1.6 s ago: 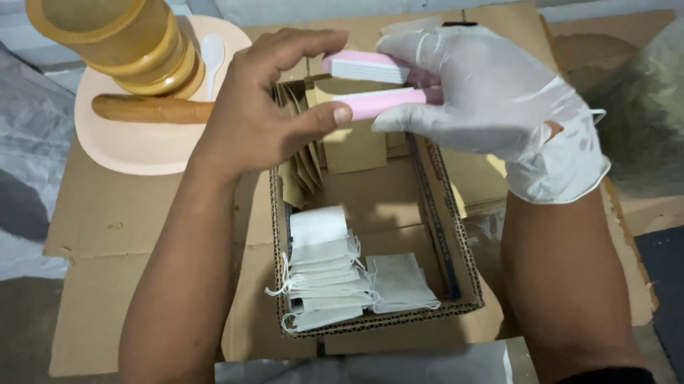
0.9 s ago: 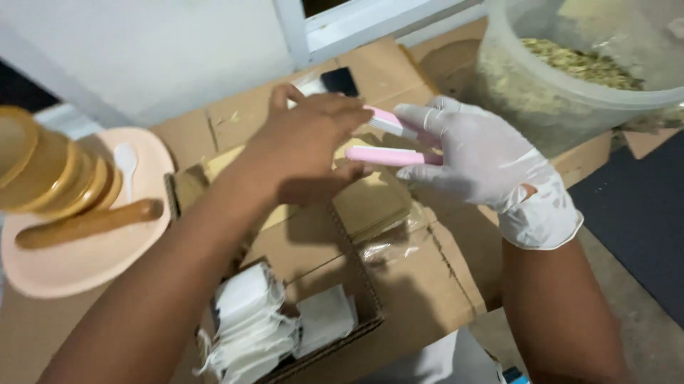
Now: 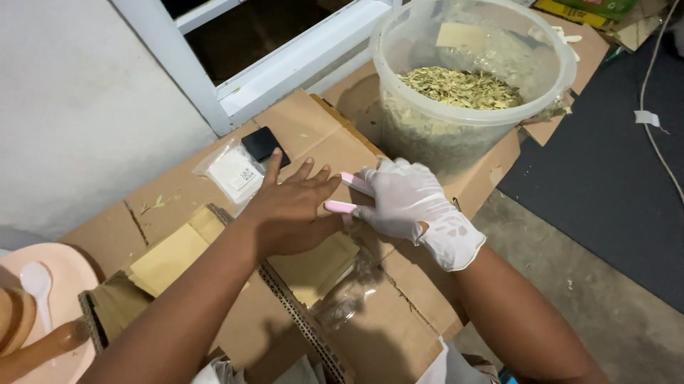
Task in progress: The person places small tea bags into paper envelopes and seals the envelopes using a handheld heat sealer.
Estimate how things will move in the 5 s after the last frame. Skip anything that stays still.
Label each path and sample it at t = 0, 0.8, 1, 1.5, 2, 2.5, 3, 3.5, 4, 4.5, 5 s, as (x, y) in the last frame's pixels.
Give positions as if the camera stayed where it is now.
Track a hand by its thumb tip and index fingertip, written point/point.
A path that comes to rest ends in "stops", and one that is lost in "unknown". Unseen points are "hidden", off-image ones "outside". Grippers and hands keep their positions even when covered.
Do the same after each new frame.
pink handheld heat sealer: (383, 205) (371, 219) stops
brown paper envelope: (171, 259) (171, 259) (171, 259) (182, 291) (175, 284) (165, 284) (157, 297) (128, 315) (134, 311) (146, 312) (143, 307)
left hand: (354, 219)/(340, 180) (137, 301)/(128, 261) (137, 299)/(120, 263) (166, 290)/(134, 262) (156, 295)/(131, 261) (160, 293)/(131, 261) (154, 290)/(151, 276) (145, 288)/(139, 264) (133, 301)/(150, 284) (165, 299)/(165, 281) (148, 307)/(160, 286)
right hand: (357, 213)/(365, 183) (188, 276)/(165, 247) (181, 283)/(152, 251) (206, 285)/(168, 248) (212, 269)/(182, 225) (206, 271)/(176, 226) (200, 273)/(179, 239) (172, 274)/(111, 242) (185, 257)/(165, 246) (208, 260)/(201, 256) (212, 258)/(200, 240)

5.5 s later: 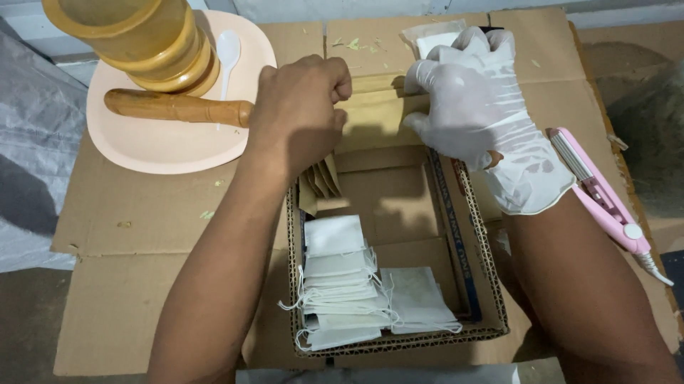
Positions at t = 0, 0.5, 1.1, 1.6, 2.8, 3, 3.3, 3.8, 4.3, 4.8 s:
white tea bag: (333, 235) (333, 235) (333, 235) (333, 235) (333, 235) (333, 235) (333, 235) (333, 235) (335, 227) (339, 220)
left hand: (332, 119)/(342, 101) (316, 129)/(331, 124) (349, 142)/(363, 125) (348, 154)/(375, 138) (377, 159)/(411, 160) (386, 163)/(402, 167) (356, 173)/(362, 194) (327, 203)/(345, 207) (313, 204)/(337, 204) (306, 203)/(332, 200)
right hand: (410, 121)/(407, 94) (397, 147)/(387, 130) (406, 164)/(381, 135) (396, 164)/(386, 121) (426, 156)/(426, 127) (423, 167)/(419, 134) (417, 178)/(412, 149) (364, 233)/(350, 200) (361, 213)/(353, 210) (368, 219)/(349, 206)

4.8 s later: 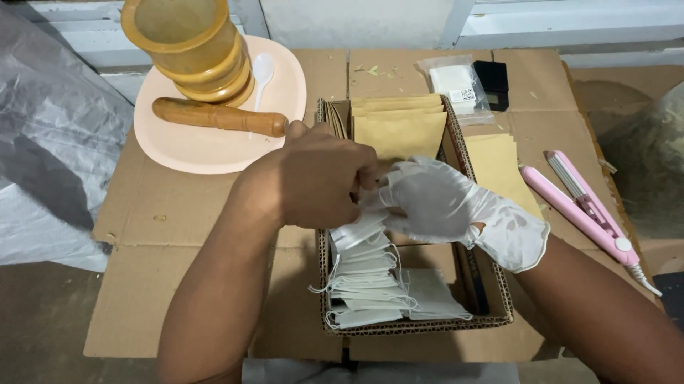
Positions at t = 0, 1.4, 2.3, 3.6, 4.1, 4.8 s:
white tea bag: (359, 222) (371, 213) (410, 158) (401, 147) stops
left hand: (339, 199)/(359, 199) (348, 224)/(359, 176) (404, 153)/(400, 158) (398, 155)/(409, 121) (398, 157)/(409, 116) (406, 151)/(411, 106)
right hand: (385, 223)/(367, 211) (397, 206)/(383, 207) (420, 154)/(415, 160) (416, 144)/(416, 126) (411, 146)/(413, 130) (402, 146)/(409, 132)

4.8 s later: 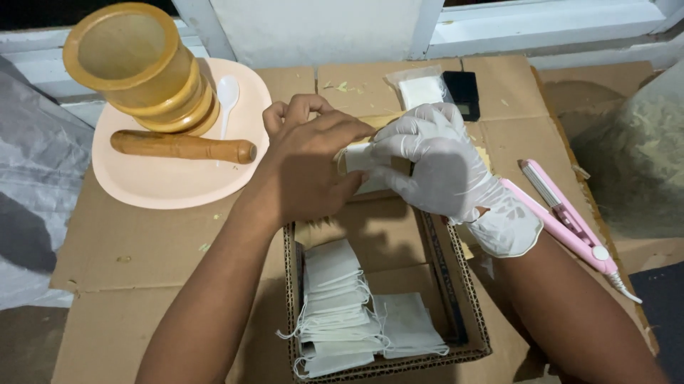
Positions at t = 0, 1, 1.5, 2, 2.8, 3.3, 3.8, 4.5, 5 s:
pink handheld heat sealer: (560, 218) (560, 218) (560, 218) (560, 218) (590, 240) (613, 248) (605, 206) (446, 125) (444, 130)
left hand: (368, 178)/(371, 131) (364, 184)/(373, 136) (381, 196)/(397, 141) (505, 207)/(514, 182) (536, 236)/(570, 183) (548, 226)/(565, 194) (543, 179)/(563, 157) (343, 158)/(336, 141) (341, 158)/(339, 150)
right hand: (366, 172)/(371, 157) (379, 165)/(382, 149) (403, 188)/(384, 150) (527, 205)/(525, 178) (549, 239)/(559, 197) (547, 242)/(574, 199) (552, 207)/(577, 164) (414, 159)/(407, 108) (421, 156)/(408, 122)

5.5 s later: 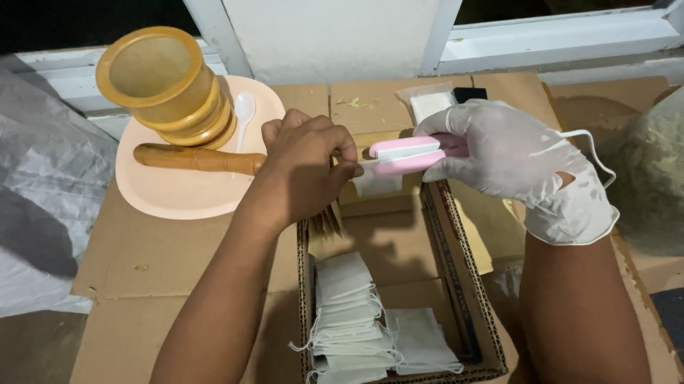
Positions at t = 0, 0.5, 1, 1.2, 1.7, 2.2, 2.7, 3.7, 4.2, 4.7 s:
pink handheld heat sealer: (454, 147) (453, 149) (437, 157) (431, 154) (432, 155) (428, 155) (428, 156) (431, 151) (422, 152) (418, 158)
left hand: (359, 168)/(349, 169) (367, 184)/(360, 173) (370, 183)/(361, 183) (371, 186)/(357, 187) (369, 193)/(357, 186) (374, 192)/(357, 187) (372, 194)/(351, 189) (378, 185)/(365, 151) (371, 185)/(354, 173) (369, 181)/(350, 176)
right hand: (423, 173)/(416, 159) (431, 170)/(423, 158) (416, 182)/(406, 168) (414, 174)/(401, 157) (408, 180)/(404, 162) (412, 171)/(398, 156) (407, 174)/(396, 159) (400, 168)/(396, 158) (406, 164)/(383, 151) (389, 166)/(389, 142)

